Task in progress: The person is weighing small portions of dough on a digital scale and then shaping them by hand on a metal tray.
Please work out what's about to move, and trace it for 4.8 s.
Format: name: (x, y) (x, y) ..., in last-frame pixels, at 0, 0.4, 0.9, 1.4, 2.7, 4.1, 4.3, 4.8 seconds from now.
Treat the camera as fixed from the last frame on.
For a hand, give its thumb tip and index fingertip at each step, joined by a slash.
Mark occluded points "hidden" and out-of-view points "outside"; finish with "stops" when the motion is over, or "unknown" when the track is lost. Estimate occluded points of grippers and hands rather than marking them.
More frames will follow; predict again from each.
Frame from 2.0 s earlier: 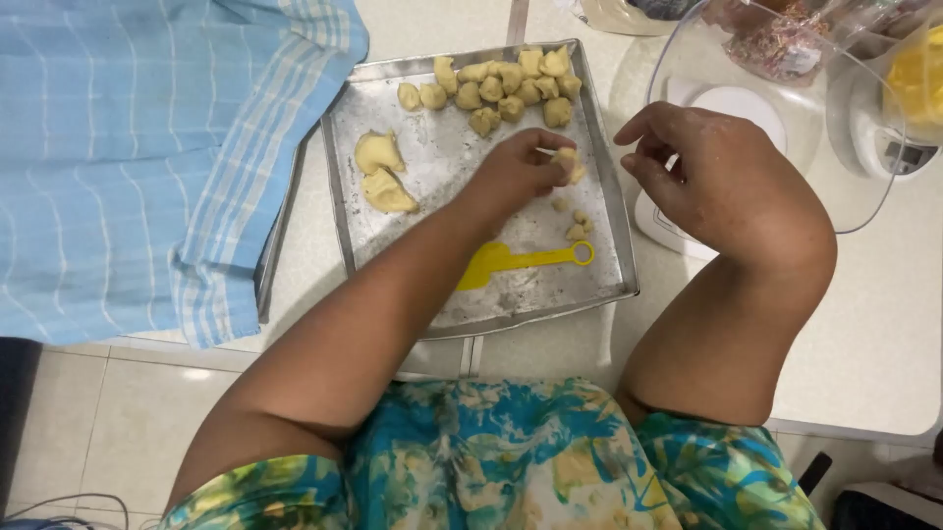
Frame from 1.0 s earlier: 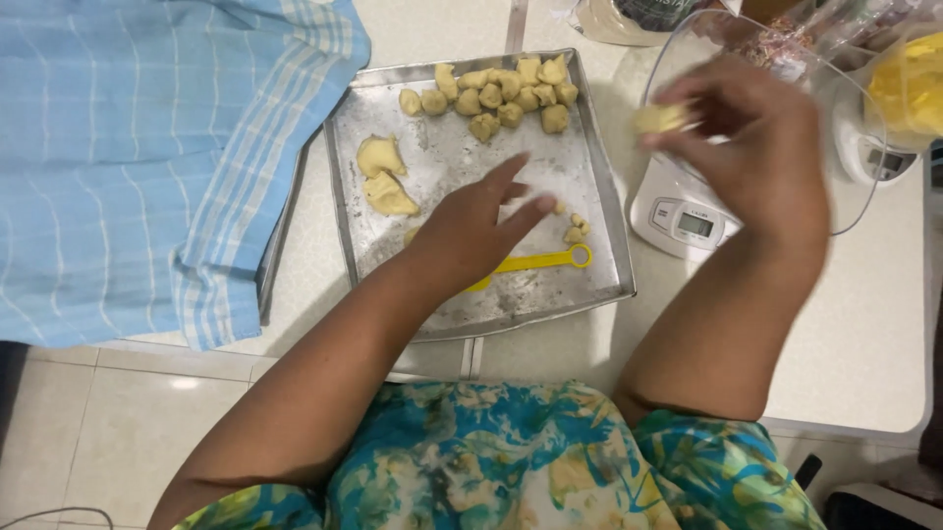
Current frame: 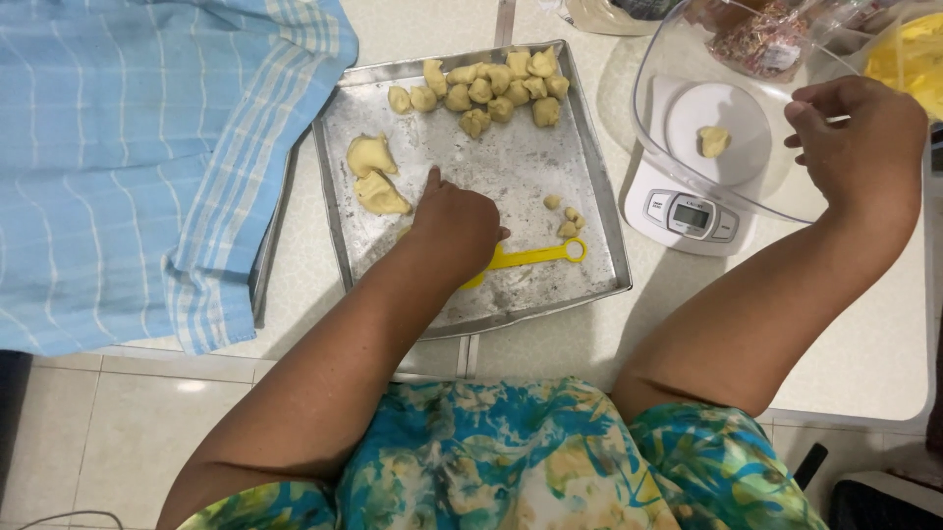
small lumpy dough portion: (404, 233) (404, 233) hidden hidden hidden (445, 255) (448, 242) (485, 237)
bunch of tiny dough scraps: (567, 224) (567, 224) (567, 224) (567, 224) (567, 224) (526, 231) (503, 242) hidden
left hand: (509, 238)/(466, 252) (508, 238)/(467, 251) (508, 237)/(465, 250) (509, 237)/(470, 251) (496, 246)/(468, 201) (439, 259)/(445, 237) (442, 253)/(446, 240) (491, 246)/(499, 227)
right hand: (795, 107)/(793, 109) (787, 105)/(787, 107) (778, 108)/(780, 112) (720, 162)/(723, 126) (544, 118)/(500, 120) (532, 248)/(529, 215) (507, 257)/(504, 226) (492, 241)/(491, 235)

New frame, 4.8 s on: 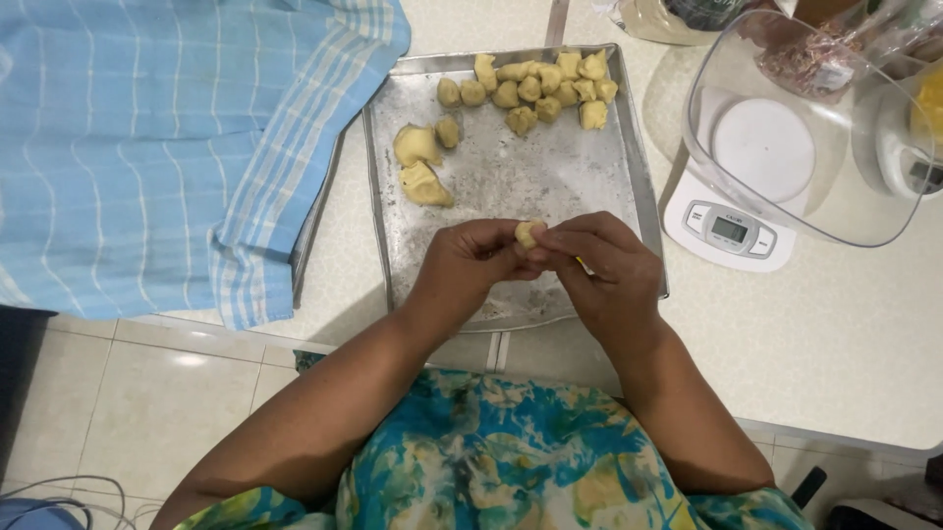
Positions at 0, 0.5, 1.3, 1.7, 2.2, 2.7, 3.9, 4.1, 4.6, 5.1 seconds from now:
yellow plastic spatula: (548, 257) (548, 257) (548, 257) (548, 257) (548, 257) (548, 257) (529, 255) (530, 259) (601, 184) (544, 194)
small lumpy dough portion: (528, 234) (602, 201) (751, 158) (751, 158) (751, 158) (761, 136) (566, 55) stops
elongated dough chunk: (424, 184) (424, 184) (424, 184) (424, 184) (424, 184) (424, 184) (435, 189) (436, 191) (494, 181) (501, 194)
left hand: (533, 244)/(541, 225) (533, 256)/(523, 196) (499, 272)/(461, 261) (499, 269)/(457, 272) (499, 271)/(458, 262) (497, 272)/(469, 260) (426, 206)/(425, 164) (423, 207)/(422, 166) (506, 209)/(486, 177) (501, 204)/(490, 187)
right hand: (537, 239)/(537, 233) (608, 197)/(615, 181) (865, 111)/(858, 106) (866, 118)/(853, 114) (834, 125)/(828, 116) (772, 135)/(765, 134) (579, 271)/(569, 242) (575, 269)/(573, 254) (617, 235)/(619, 225) (570, 244)/(570, 242)

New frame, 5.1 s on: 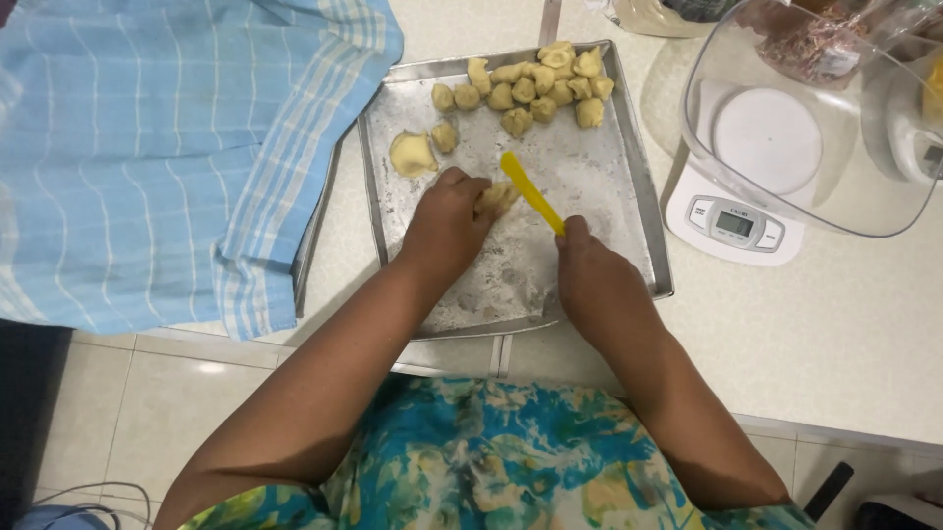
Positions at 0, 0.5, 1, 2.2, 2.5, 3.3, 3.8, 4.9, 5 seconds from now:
yellow plastic spatula: (536, 197) (516, 207) (500, 188) (541, 255) stops
elongated dough chunk: (497, 197) (496, 200) (493, 200) (504, 211) (506, 227) (457, 208) (511, 221) (762, 151) (762, 151)
left hand: (496, 207)/(486, 191) (493, 210)/(487, 196) (487, 207)/(484, 196) (505, 215)/(516, 184) (524, 244)/(517, 211) (440, 197)/(451, 181) (517, 227)/(505, 201) (478, 246)/(445, 260) (478, 246)/(445, 260)
right hand: (564, 246)/(565, 244) (539, 262)/(544, 253) (518, 232)/(524, 224) (520, 246)/(528, 201) (523, 237)/(524, 225) (566, 232)/(555, 223) (516, 224)/(515, 212) (828, 130)/(820, 125) (827, 129)/(819, 126)

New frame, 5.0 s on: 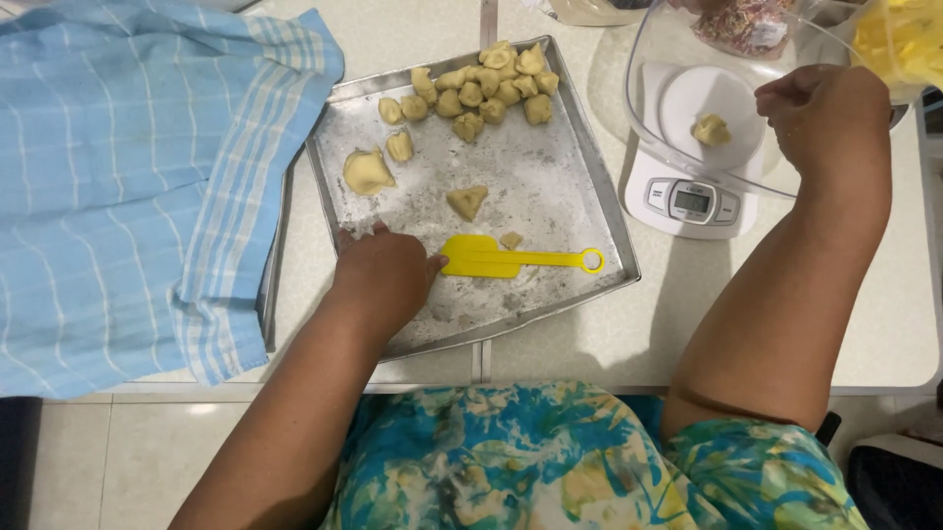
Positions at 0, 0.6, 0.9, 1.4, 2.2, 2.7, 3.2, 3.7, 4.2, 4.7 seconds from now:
elongated dough chunk: (710, 131) (710, 131) (710, 128) (542, 140) (545, 148) stops
small triangular dough piece: (467, 202) (467, 202) (467, 202) (467, 202) (539, 120) (708, 125) (713, 128) (713, 128) (713, 121) (472, 223)
left hand: (446, 260)/(416, 277) (446, 263)/(415, 275) (447, 262)/(420, 279) (437, 264)/(416, 269) (436, 268)/(412, 275) (442, 269)/(419, 265) (443, 268)/(417, 265) (443, 270)/(417, 272) (443, 267)/(411, 258) (500, 232)/(494, 188)
right hand: (768, 104)/(760, 101) (750, 109)/(749, 106) (708, 144)/(710, 123) (565, 146)/(545, 133) (552, 124)/(538, 127) (707, 137)/(712, 120) (767, 87)/(770, 85) (752, 92)/(756, 87) (724, 133)/(727, 119) (491, 229)/(482, 217)

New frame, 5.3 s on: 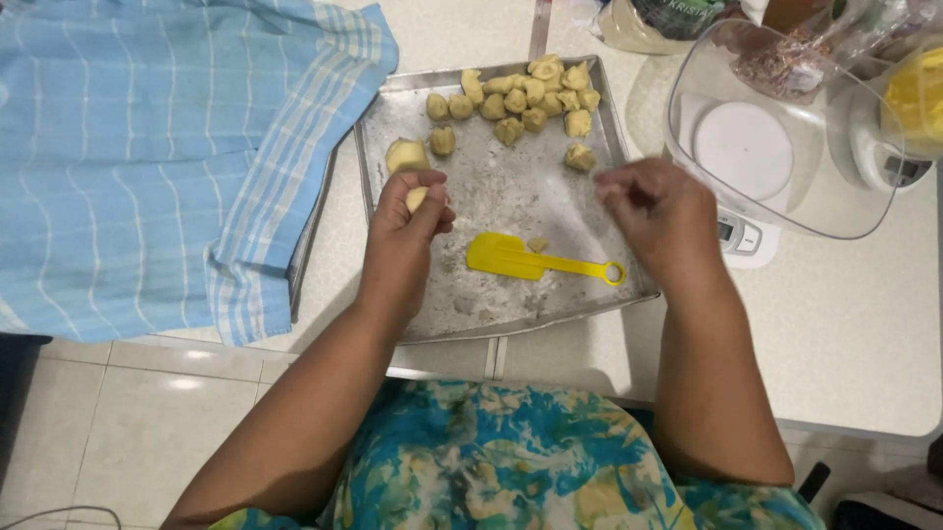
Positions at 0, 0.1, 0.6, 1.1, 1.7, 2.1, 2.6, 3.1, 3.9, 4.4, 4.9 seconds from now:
yellow plastic spatula: (538, 262) (538, 262) (538, 262) (538, 262) (538, 262) (538, 262) (527, 256) (550, 241) (521, 190) (477, 216) (472, 212)
broad smooth dough chunk: (405, 156) (405, 156) (405, 156) (405, 156) (415, 162) (414, 161) (452, 177) (473, 205) (471, 203) (466, 204) (460, 212)
small triangular dough piece: (418, 199) (423, 203) (483, 230) (566, 215) (518, 180) stops
tiny dough scrap: (603, 180) (617, 156) (598, 209) stops
left hand: (437, 190)/(440, 179) (452, 198)/(441, 186) (444, 192)/(496, 198) (466, 206)/(465, 168) (420, 183)/(413, 146) (405, 178)/(406, 162) (461, 188)/(449, 157) (469, 222)/(470, 192) (468, 222)/(454, 202) (468, 223)/(451, 211) (462, 224)/(450, 209)
right hand: (607, 191)/(599, 183) (628, 171)/(618, 162) (497, 254)/(486, 203) (551, 237)/(553, 208) (606, 150)/(599, 133) (611, 146)/(602, 117) (550, 251)/(538, 246) (588, 264)/(586, 241) (533, 231)/(539, 226) (507, 270)/(506, 255) (501, 255)/(500, 247)

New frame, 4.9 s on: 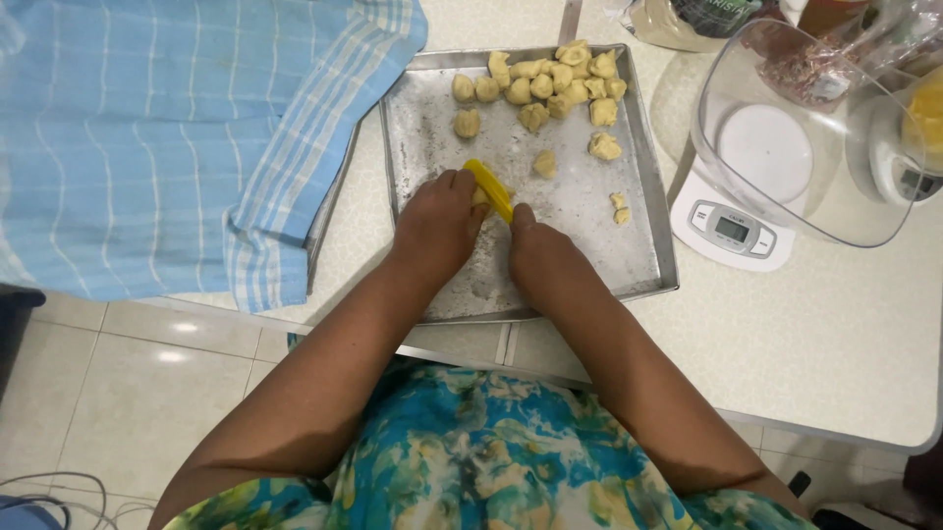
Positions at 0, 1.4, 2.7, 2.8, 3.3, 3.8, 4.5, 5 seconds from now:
yellow plastic spatula: (494, 194) (488, 192) (526, 190) (540, 181) (533, 169) (492, 193) (468, 184) (530, 215)
broad smooth dough chunk: (479, 194) (480, 198) (468, 183) (475, 186) (475, 193) (469, 195) (467, 196) (449, 194)
oblong dough slice: (502, 187) (502, 187) (497, 159) (506, 152) stops
left hand: (480, 207)/(469, 191) (481, 205)/(472, 189) (459, 177)/(461, 152) (475, 181)/(476, 155) (465, 203)/(459, 193) (463, 208)/(454, 199) (462, 207)/(453, 197) (456, 201)/(445, 170)
right hand: (520, 239)/(518, 232) (512, 240)/(511, 236) (556, 250)/(557, 236) (563, 230)/(567, 220) (554, 212)/(558, 214) (522, 245)/(523, 238) (501, 231)/(499, 218) (569, 254)/(564, 244)

